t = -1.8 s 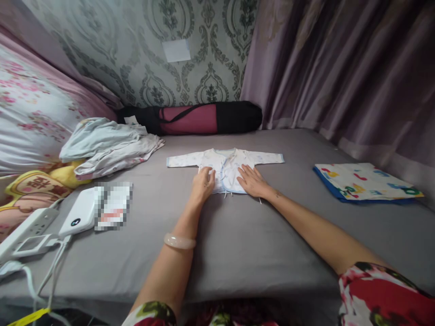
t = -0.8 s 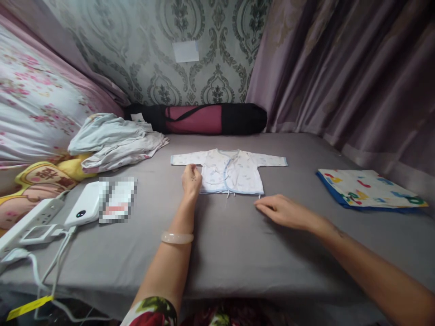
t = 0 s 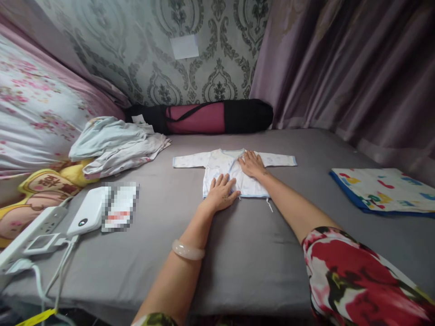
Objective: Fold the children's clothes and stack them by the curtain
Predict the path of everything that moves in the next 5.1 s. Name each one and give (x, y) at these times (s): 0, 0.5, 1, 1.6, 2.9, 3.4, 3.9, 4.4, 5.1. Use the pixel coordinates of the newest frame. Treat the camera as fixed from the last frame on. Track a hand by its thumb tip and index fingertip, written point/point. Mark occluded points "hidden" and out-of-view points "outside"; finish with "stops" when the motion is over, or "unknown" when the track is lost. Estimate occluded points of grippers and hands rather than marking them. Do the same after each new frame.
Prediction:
left hand: (239, 192)/(236, 180) (234, 191)/(235, 181) (236, 187)/(235, 179) (238, 188)/(235, 186) (233, 185)/(234, 185) (242, 168)/(243, 171) (257, 163)/(256, 158) (260, 165)/(257, 156) (230, 169)/(229, 160)
right hand: (239, 158)/(244, 153) (246, 186)/(243, 175) (246, 181)/(242, 187) (232, 156)/(234, 152) (293, 159)/(294, 159) (290, 161)/(288, 160) (291, 146)/(288, 146) (282, 139)/(278, 138) (249, 144)/(243, 144)

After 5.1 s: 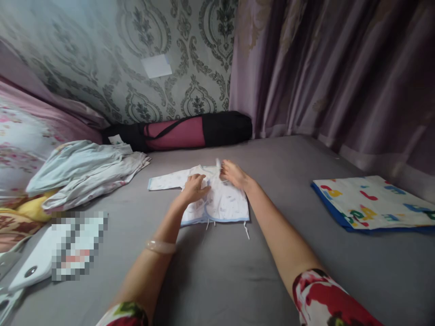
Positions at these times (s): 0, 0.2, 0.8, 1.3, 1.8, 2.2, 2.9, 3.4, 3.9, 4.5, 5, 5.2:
left hand: (208, 187)/(208, 178) (201, 197)/(200, 185) (200, 205)/(199, 195) (199, 206)/(198, 196) (198, 207)/(198, 196) (198, 207)/(198, 197) (198, 206)/(198, 198) (193, 204)/(196, 198) (191, 201)/(193, 191) (191, 197)/(193, 191) (174, 197)/(174, 192) (170, 196)/(173, 195)
right hand: (225, 161)/(219, 160) (228, 160)/(223, 157) (224, 173)/(229, 164) (227, 175)/(232, 167) (218, 173)/(224, 165) (203, 177)/(209, 168) (199, 178)/(206, 170) (197, 181)/(204, 172) (182, 176)/(184, 174) (144, 187)/(147, 183) (151, 186)/(149, 181) (158, 179)/(156, 179)

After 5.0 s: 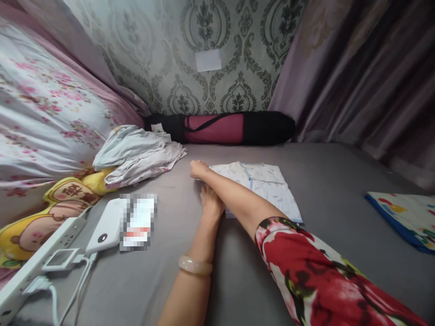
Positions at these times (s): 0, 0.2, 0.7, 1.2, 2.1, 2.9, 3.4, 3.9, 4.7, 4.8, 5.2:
left hand: (220, 191)/(218, 185) (216, 189)/(216, 188) (219, 189)/(218, 190) (227, 191)/(223, 195) (227, 193)/(223, 196) (230, 196)/(230, 190) (230, 196)/(230, 190) (230, 196)/(229, 190) (227, 193)/(227, 190) (227, 193)/(228, 190) (233, 197)/(236, 192)
right hand: (195, 176)/(191, 172) (201, 170)/(198, 171) (223, 161)/(222, 158) (251, 161)/(248, 154) (269, 174)/(267, 170) (248, 177)/(246, 169) (232, 177)/(231, 168) (230, 175)/(229, 167) (230, 171)/(231, 164) (234, 171)/(236, 164) (239, 172)/(240, 165)

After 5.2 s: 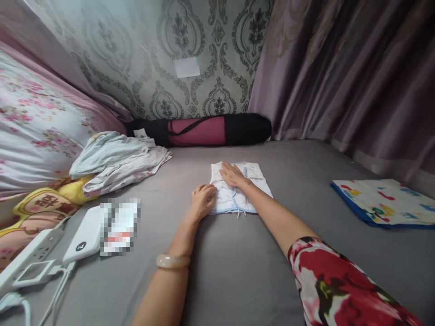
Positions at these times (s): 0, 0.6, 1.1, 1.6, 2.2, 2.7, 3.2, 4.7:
white baby shirt with blue trim: (239, 187) (239, 187) (239, 187) (239, 187) (239, 187) (240, 187) (240, 187) (248, 205)
left hand: (214, 194)/(218, 190) (215, 195)/(218, 190) (215, 195)/(218, 190) (215, 195)/(217, 190) (214, 198)/(209, 189) (218, 212)/(219, 197) (217, 202)/(224, 195) (225, 216)/(229, 216)
right hand: (220, 170)/(222, 164) (233, 172)/(234, 166) (245, 169)/(246, 163) (252, 172)/(254, 165) (266, 193)/(265, 183) (271, 210)/(263, 202) (268, 203)/(254, 196) (286, 222)/(267, 221)

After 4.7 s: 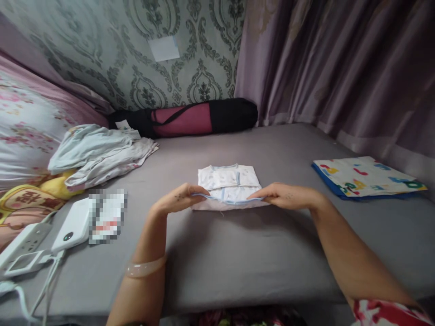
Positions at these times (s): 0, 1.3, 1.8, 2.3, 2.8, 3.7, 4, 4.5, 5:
white baby shirt with blue trim: (228, 187) (228, 178) stops
left hand: (206, 199)/(212, 199) (204, 170)/(204, 167) (199, 168)/(200, 169) (220, 173)/(219, 167) (224, 180)/(222, 171) (210, 176)/(213, 169) (215, 175)/(216, 168) (221, 179)/(217, 172) (216, 177)/(210, 169)
right hand: (264, 200)/(246, 201) (250, 166)/(249, 163) (254, 162)/(253, 168) (239, 169)/(236, 160) (228, 181)/(225, 170) (218, 183)/(215, 174) (223, 178)/(221, 168) (227, 180)/(225, 171) (235, 175)/(234, 167)

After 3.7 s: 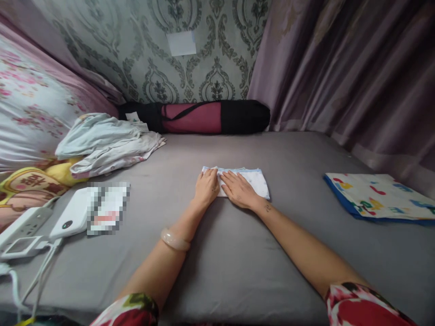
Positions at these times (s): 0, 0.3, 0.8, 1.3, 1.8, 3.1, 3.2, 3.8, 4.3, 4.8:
left hand: (215, 178)/(219, 171) (221, 177)/(222, 170) (226, 182)/(223, 174) (221, 180)/(215, 170) (215, 175)/(210, 167) (211, 174)/(212, 168) (209, 175)/(212, 168) (197, 168)/(202, 162) (195, 165)/(200, 162) (198, 163)/(202, 163)
right hand: (223, 186)/(220, 176) (229, 181)/(227, 170) (233, 184)/(231, 174) (241, 180)/(241, 170) (247, 176)/(248, 166) (233, 180)/(231, 168) (227, 182)/(224, 170) (216, 183)/(214, 172) (201, 182)/(202, 170) (204, 181)/(205, 169)

